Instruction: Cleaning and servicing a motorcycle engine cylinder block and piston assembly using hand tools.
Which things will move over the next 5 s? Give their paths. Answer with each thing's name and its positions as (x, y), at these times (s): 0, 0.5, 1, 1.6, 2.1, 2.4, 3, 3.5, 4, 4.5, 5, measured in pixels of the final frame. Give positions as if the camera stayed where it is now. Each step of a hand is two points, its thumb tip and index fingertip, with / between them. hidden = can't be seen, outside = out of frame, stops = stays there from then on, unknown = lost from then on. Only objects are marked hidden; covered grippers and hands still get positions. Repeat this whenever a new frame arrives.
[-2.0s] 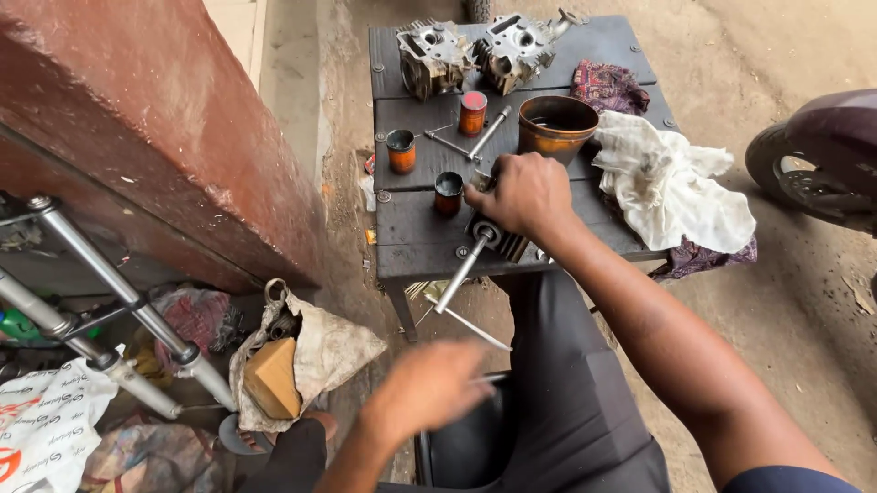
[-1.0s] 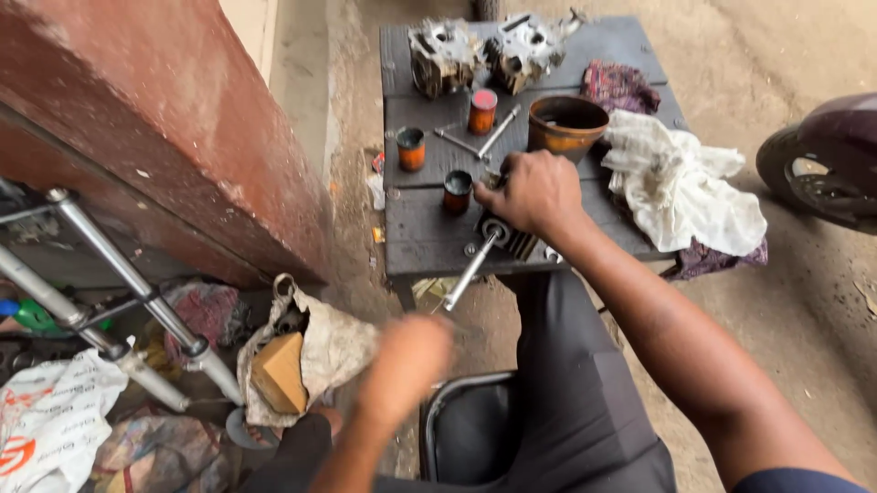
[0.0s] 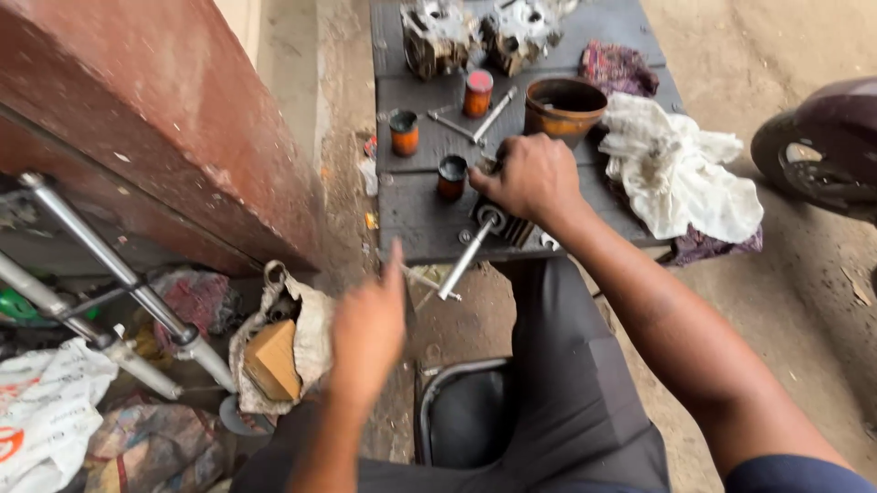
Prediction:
left hand: (411, 304)/(404, 290) (478, 346)/(481, 318) (411, 285)/(414, 249) (502, 386)/(506, 320) (442, 308)/(416, 256) (461, 320)/(444, 265) (491, 370)/(479, 342) (419, 296)/(419, 256) (464, 345)/(458, 327) (436, 317)/(435, 313) (422, 333)/(430, 318)

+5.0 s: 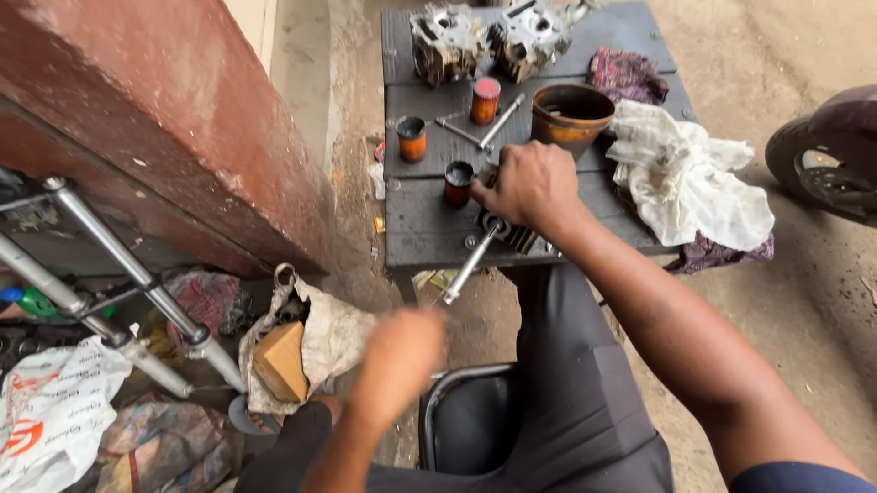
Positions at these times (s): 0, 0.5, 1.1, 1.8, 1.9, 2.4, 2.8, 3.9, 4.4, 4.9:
left hand: (427, 336)/(435, 322) (487, 369)/(497, 307) (467, 352)/(461, 337) (465, 344)/(462, 315) (466, 344)/(468, 303) (438, 329)/(435, 311) (421, 319)/(417, 305) (459, 356)/(449, 338) (477, 351)/(467, 314) (400, 314)/(397, 263)

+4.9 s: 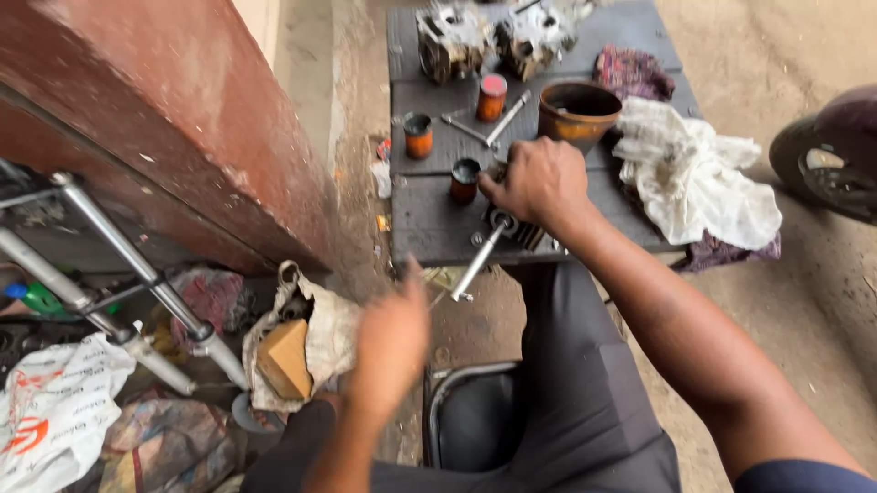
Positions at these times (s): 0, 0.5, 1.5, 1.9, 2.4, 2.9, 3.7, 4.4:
left hand: (408, 311)/(405, 260) (518, 401)/(525, 322) (474, 361)/(470, 299) (488, 364)/(476, 321) (460, 328)/(453, 274) (452, 341)/(450, 324) (495, 369)/(497, 335) (494, 356)/(496, 324)

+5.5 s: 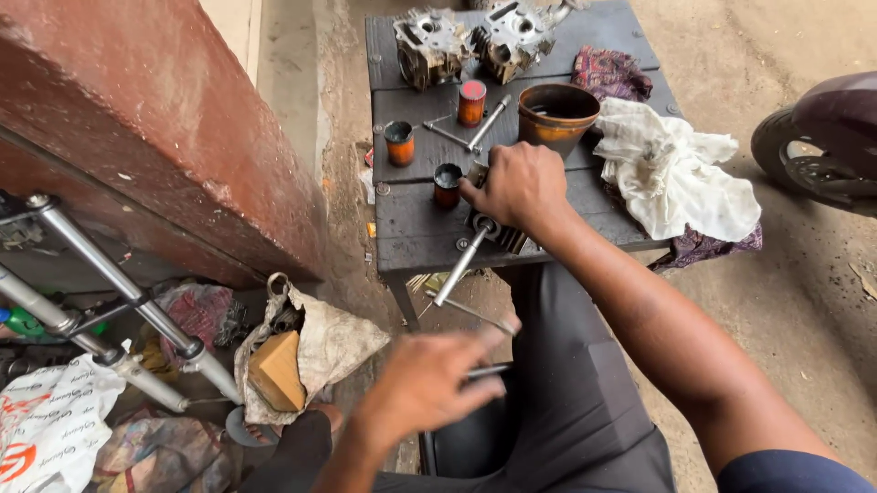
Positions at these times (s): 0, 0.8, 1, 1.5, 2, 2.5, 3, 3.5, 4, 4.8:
left hand: (501, 384)/(513, 324) (450, 325)/(441, 272) (484, 387)/(473, 354) (453, 334)/(458, 288) (414, 328)/(410, 316) (494, 392)/(503, 328) (417, 304)/(419, 265) (446, 348)/(443, 332) (470, 351)/(465, 333) (412, 317)/(405, 283)

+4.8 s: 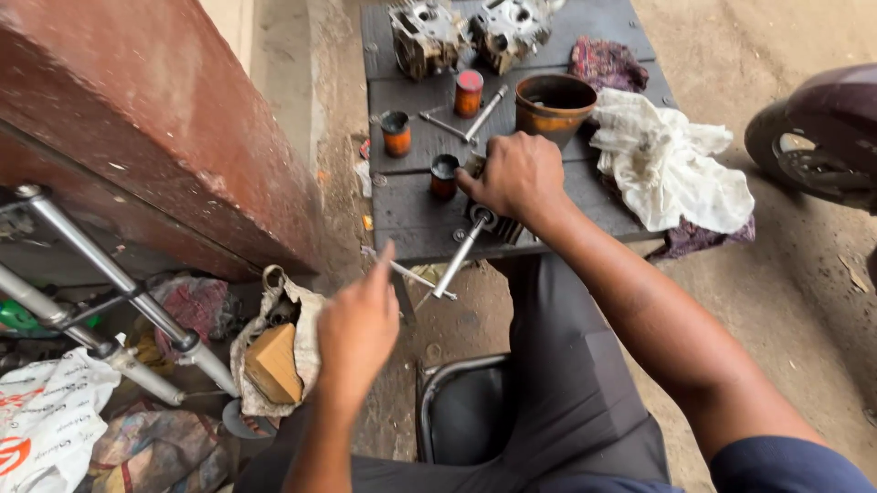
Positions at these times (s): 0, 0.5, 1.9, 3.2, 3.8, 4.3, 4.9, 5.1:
left hand: (410, 305)/(403, 271) (448, 344)/(444, 336) (450, 340)/(438, 320) (403, 284)/(404, 244) (485, 373)/(507, 317) (402, 294)/(404, 255) (467, 335)/(473, 295) (452, 339)/(443, 313)

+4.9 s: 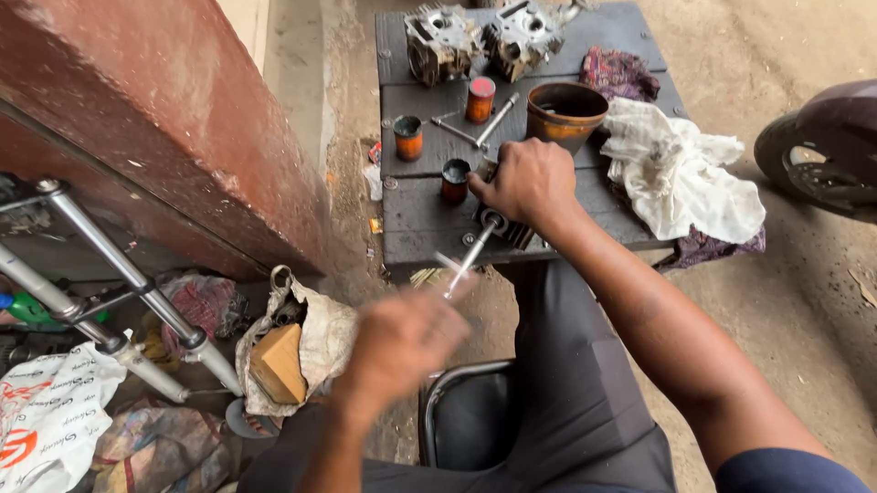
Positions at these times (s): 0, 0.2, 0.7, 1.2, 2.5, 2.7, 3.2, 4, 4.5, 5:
left hand: (477, 337)/(483, 298) (459, 342)/(450, 316) (481, 342)/(481, 294) (419, 308)/(419, 289) (457, 310)/(463, 277) (457, 343)/(453, 330) (449, 319)/(451, 267) (401, 299)/(399, 267) (480, 361)/(482, 325) (437, 306)/(433, 259)

